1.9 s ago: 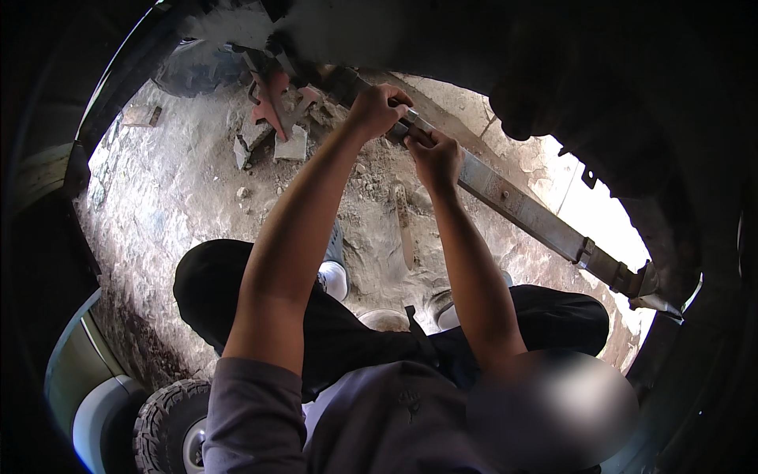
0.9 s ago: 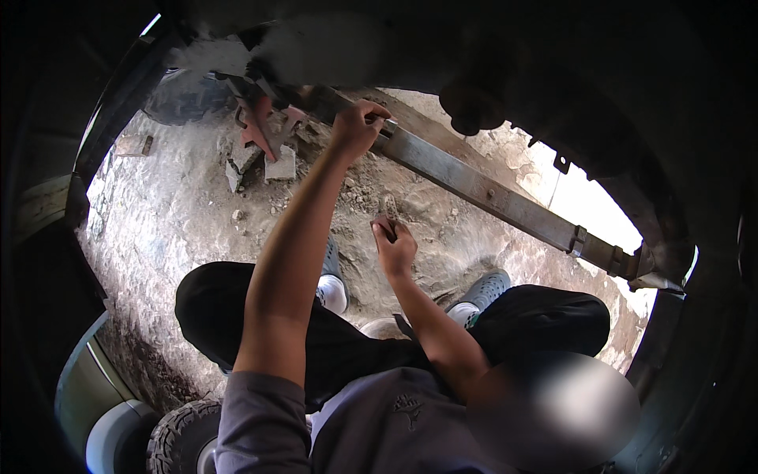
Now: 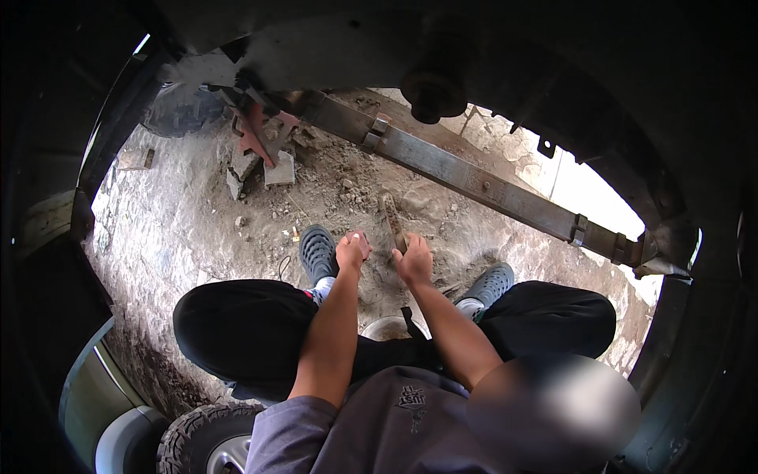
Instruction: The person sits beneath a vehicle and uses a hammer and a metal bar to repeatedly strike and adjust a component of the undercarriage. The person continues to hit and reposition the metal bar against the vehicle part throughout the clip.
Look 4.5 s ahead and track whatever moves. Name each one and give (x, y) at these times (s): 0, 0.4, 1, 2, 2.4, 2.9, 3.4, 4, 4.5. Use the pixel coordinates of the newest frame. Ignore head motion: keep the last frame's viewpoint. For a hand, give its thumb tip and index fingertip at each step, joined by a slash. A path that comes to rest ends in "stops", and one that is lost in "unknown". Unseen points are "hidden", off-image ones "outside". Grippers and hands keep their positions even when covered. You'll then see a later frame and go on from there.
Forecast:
wooden-handled wire brush: (396, 230) (385, 232) (393, 181) (395, 135) (391, 155) (385, 167) (379, 184) (383, 163) (391, 159)
right hand: (395, 251)/(407, 236) (381, 244)/(394, 237) (396, 209)/(412, 177) (388, 154)/(408, 128) (380, 179)/(405, 152) (376, 193)/(401, 162) (373, 210)/(399, 179) (379, 197)/(406, 165) (382, 195)/(407, 160)

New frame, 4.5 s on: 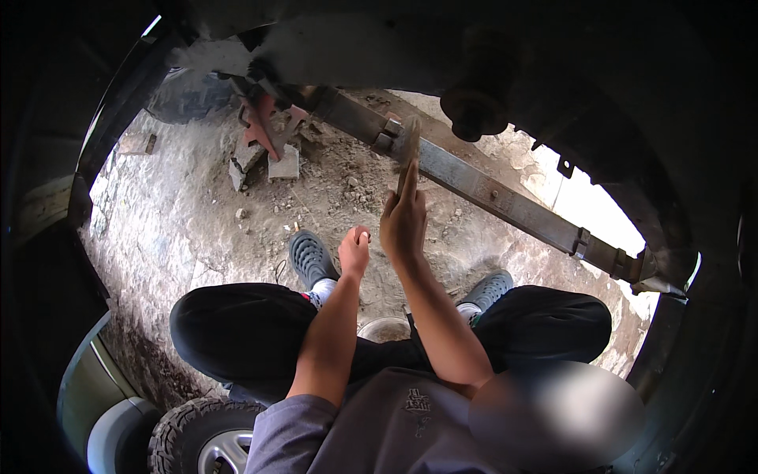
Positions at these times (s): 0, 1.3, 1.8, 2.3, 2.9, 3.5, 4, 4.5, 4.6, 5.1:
wooden-handled wire brush: (407, 164) (412, 233) (403, 258) stops
small brown piece of sandpaper: (362, 233) (353, 233) (378, 230) (393, 227) (405, 225) (406, 222) (398, 215) (403, 217) stops
left hand: (364, 232)/(363, 231) (355, 234)/(354, 234) (379, 230)/(382, 227) (386, 216)/(392, 216) (405, 224)/(400, 213) (405, 230)/(404, 220) (393, 209)/(391, 200) (392, 209)/(397, 203) stops
right hand: (391, 197)/(418, 162) (410, 264)/(422, 237) (400, 244)/(412, 225) (399, 226)/(403, 216) (408, 220)/(410, 205) (406, 215)/(409, 206) (405, 211)/(411, 206) (407, 211)/(415, 211) stops

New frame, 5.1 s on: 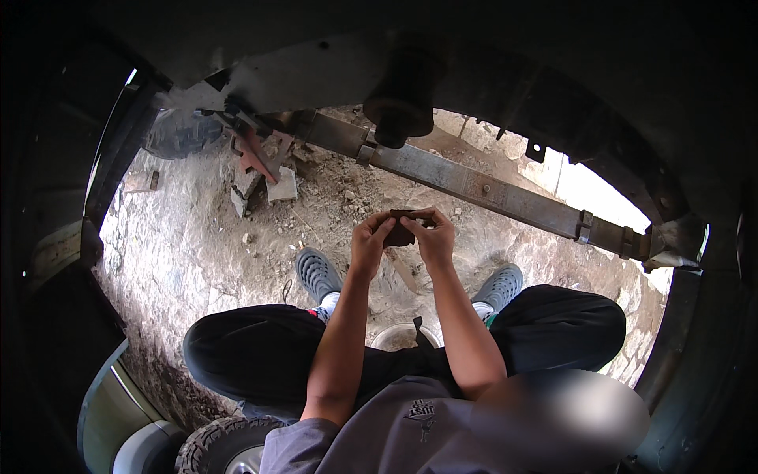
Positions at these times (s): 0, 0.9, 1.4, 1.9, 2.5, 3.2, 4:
small brown piece of sandpaper: (400, 228) (402, 148) (398, 138) (395, 142) (395, 144) (400, 135) (396, 144)
left hand: (391, 220)/(396, 213) (366, 163)/(367, 175) (370, 151)/(370, 176) (368, 153)/(372, 177) (370, 156)/(373, 178) (371, 154)/(371, 181) (371, 154)/(369, 183)
right hand: (405, 219)/(412, 216) (400, 148)/(406, 147) (390, 139)/(400, 137) stops

